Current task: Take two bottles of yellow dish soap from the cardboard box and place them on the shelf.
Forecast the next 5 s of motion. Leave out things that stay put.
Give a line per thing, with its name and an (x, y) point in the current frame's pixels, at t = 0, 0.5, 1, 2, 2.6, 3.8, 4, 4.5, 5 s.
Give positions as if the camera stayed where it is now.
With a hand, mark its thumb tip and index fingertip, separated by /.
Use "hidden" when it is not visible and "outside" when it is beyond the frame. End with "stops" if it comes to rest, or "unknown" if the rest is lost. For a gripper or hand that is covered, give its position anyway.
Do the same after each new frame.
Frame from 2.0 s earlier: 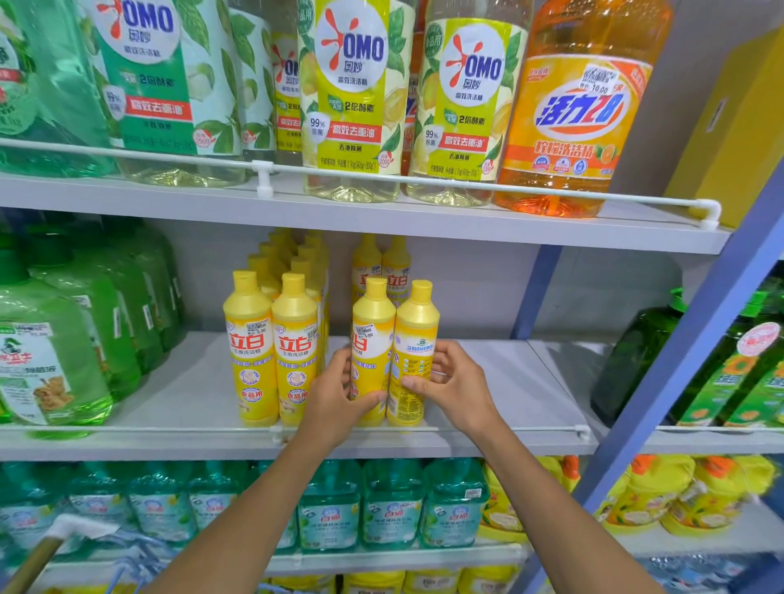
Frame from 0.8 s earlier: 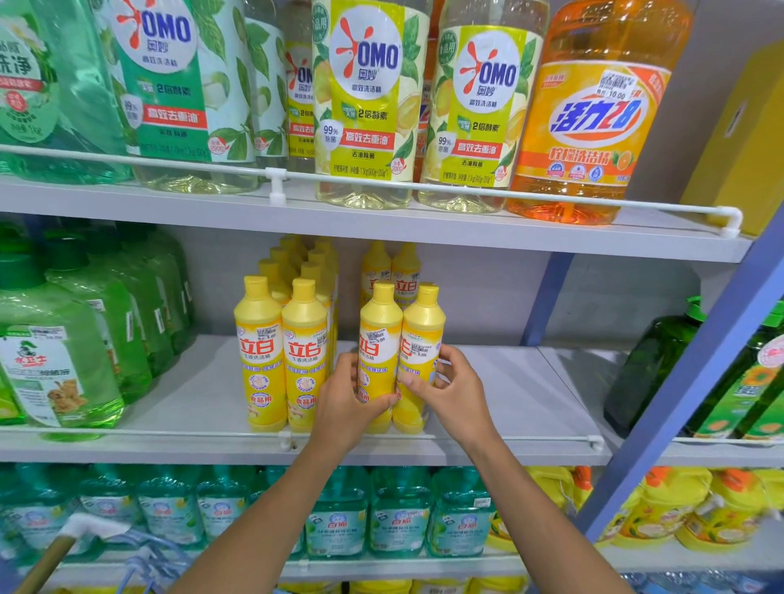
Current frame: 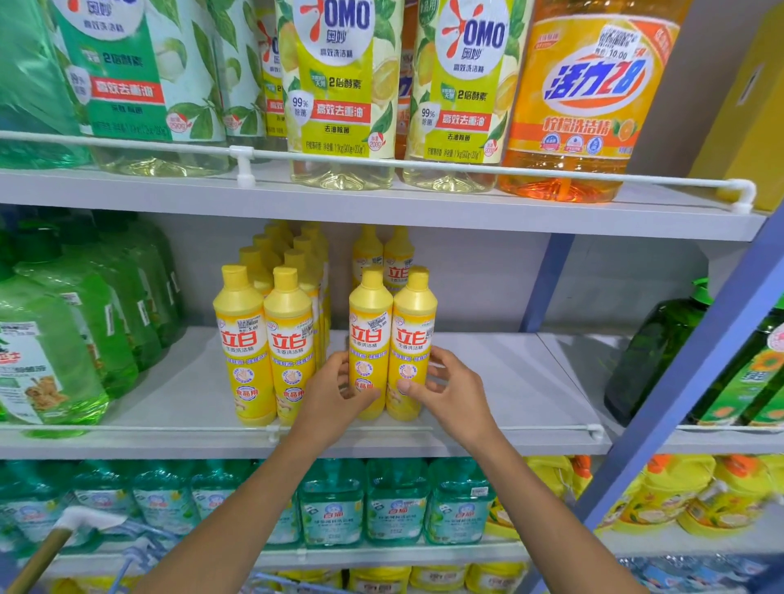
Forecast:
yellow dish soap bottle: (369, 345) (369, 326) (368, 294) (368, 274) stops
yellow dish soap bottle: (410, 348) (407, 329) (400, 295) (400, 275) stops
left hand: (382, 394)/(364, 362) (381, 372)/(360, 355) (379, 341)/(360, 331) (387, 362)/(367, 349) (346, 575)/(320, 505) outside outside outside outside
right hand: (400, 387)/(416, 353) (387, 381)/(406, 370) (385, 338)/(396, 337) (395, 360)/(405, 351) (373, 566)/(399, 487) outside outside outside outside

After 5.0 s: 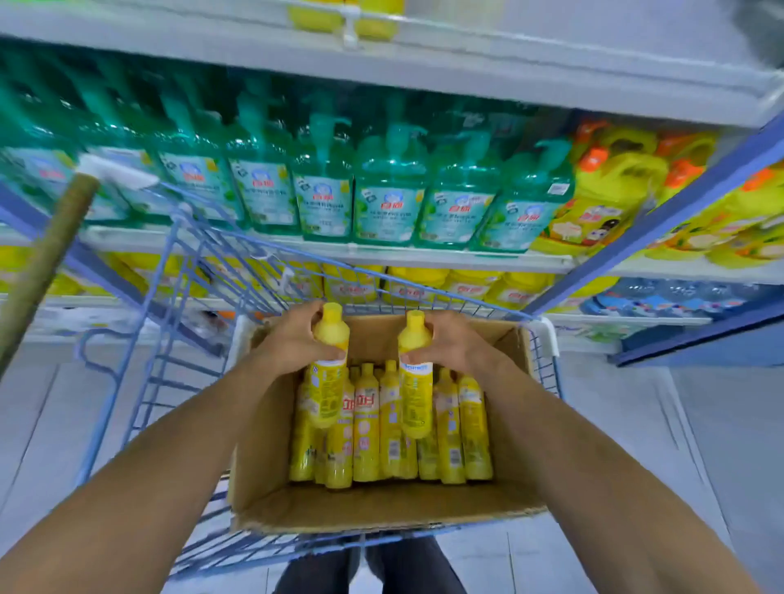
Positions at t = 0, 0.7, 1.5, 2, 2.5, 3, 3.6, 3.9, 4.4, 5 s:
yellow dish soap bottle: (327, 365) outside outside outside outside outside outside outside outside outside
yellow dish soap bottle: (415, 374) outside outside outside outside outside outside outside outside outside
left hand: (347, 358)/(329, 323) outside outside outside outside outside outside outside outside outside
right hand: (402, 361)/(416, 345) outside outside outside outside outside (510, 2)/outside outside outside outside

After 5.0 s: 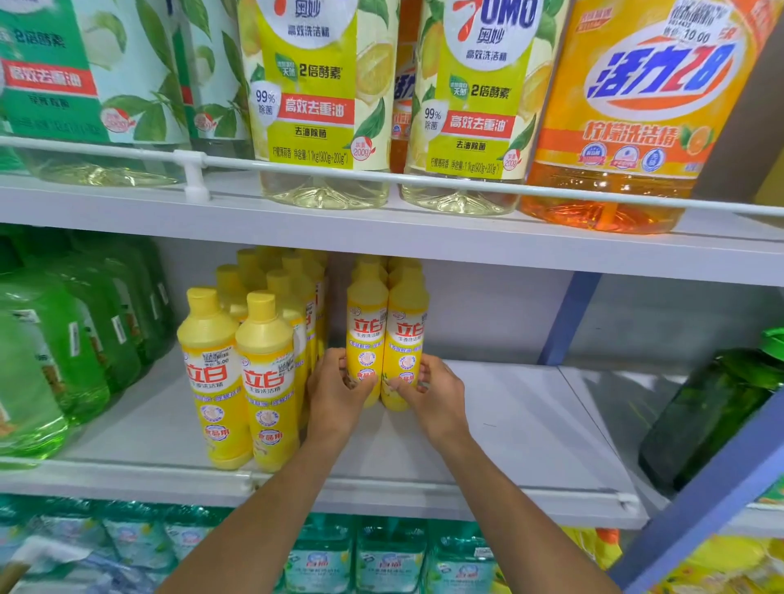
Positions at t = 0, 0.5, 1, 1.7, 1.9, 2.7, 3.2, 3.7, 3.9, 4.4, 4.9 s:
yellow dish soap bottle: hidden hidden outside outside outside outside outside outside (259, 516) (334, 419) (340, 404)
yellow dish soap bottle: hidden hidden outside outside outside outside outside outside (351, 555) (392, 432) (391, 417)
left hand: (378, 378)/(356, 358) (382, 456)/(359, 405) outside outside outside outside outside (262, 551)/(244, 479) (330, 445)/(305, 384) (374, 390)/(355, 344) (369, 414)/(343, 370)
right hand: (390, 381)/(408, 363) (394, 447)/(419, 399) outside outside outside outside outside (282, 592)/(334, 495) (344, 473)/(387, 399) (371, 395)/(396, 347) (378, 385)/(416, 361)

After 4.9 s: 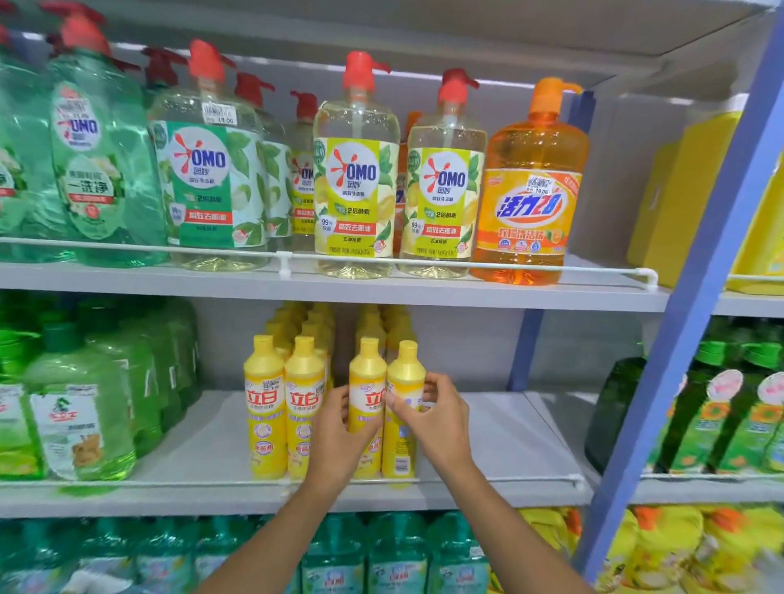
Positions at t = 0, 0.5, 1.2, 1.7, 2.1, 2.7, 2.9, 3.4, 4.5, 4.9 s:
yellow dish soap bottle: (365, 408) (365, 408) (367, 408) (369, 393) (369, 389) (367, 390) (368, 386) stops
yellow dish soap bottle: (402, 410) (401, 409) (404, 407) (403, 394) (403, 390) stops
left hand: (383, 420)/(362, 390) (379, 429)/(364, 403) (379, 434)/(363, 402) (382, 416)/(365, 388) (380, 415)/(365, 398) (378, 411)/(362, 397) (381, 412)/(363, 398) (368, 535)/(345, 474) outside outside
right hand: (389, 395)/(414, 379) (386, 414)/(413, 391) (392, 427)/(409, 397) (390, 423)/(408, 404) (391, 418)/(410, 400) (392, 409)/(409, 394) (397, 410)/(411, 396) (389, 499)/(407, 460) outside outside

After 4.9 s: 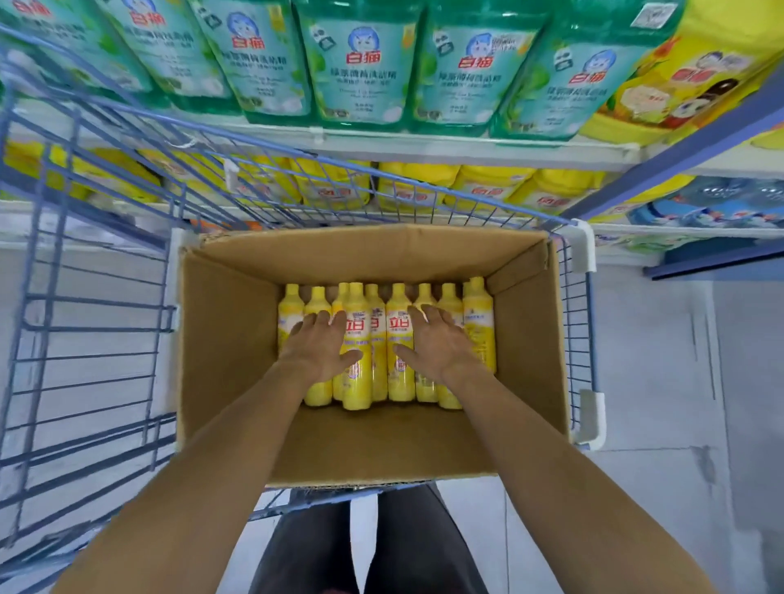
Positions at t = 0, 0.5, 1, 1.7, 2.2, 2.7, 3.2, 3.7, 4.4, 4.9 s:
yellow dish soap bottle: (317, 347) (317, 347) (319, 350) (314, 348) (267, 224) hidden hidden hidden hidden hidden
yellow dish soap bottle: (356, 347) (356, 347) (358, 348) (360, 344) (342, 240) hidden hidden hidden hidden hidden
left hand: (361, 351)/(340, 311) (315, 321)/(294, 300) (331, 314)/(318, 287) (333, 332)/(328, 303) (304, 199)/(286, 141) unknown
right hand: (397, 344)/(416, 306) (345, 318)/(369, 295) (343, 319)/(365, 287) (350, 326)/(373, 312) (323, 217)/(364, 171) unknown

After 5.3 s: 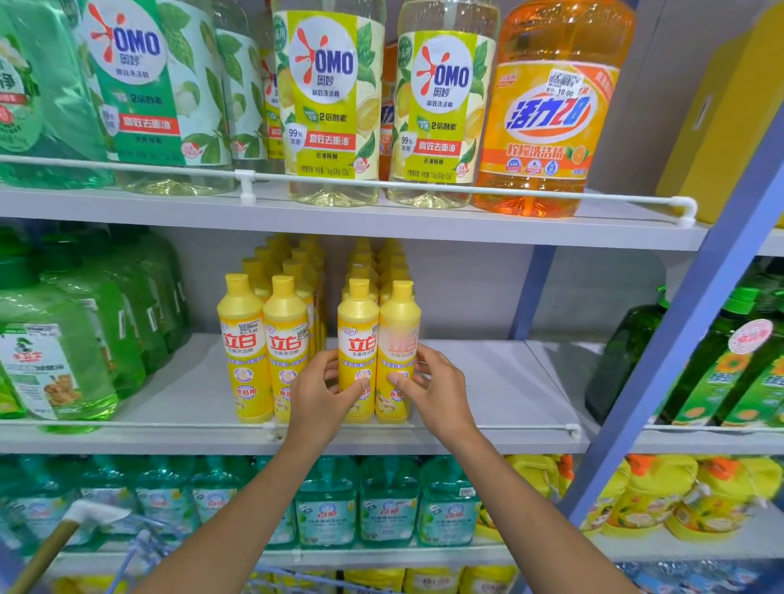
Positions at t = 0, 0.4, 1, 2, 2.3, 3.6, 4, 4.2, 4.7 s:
yellow dish soap bottle: outside outside outside outside outside outside outside outside (323, 546)
yellow dish soap bottle: outside outside outside outside outside outside outside outside (371, 567)
left hand: (369, 380)/(348, 354) (367, 384)/(350, 356) (328, 505)/(317, 434) outside outside outside outside outside (327, 540)/(338, 472)
right hand: (392, 374)/(406, 344) (390, 375)/(406, 347) (383, 461)/(408, 408) outside outside outside outside outside (351, 538)/(372, 476)

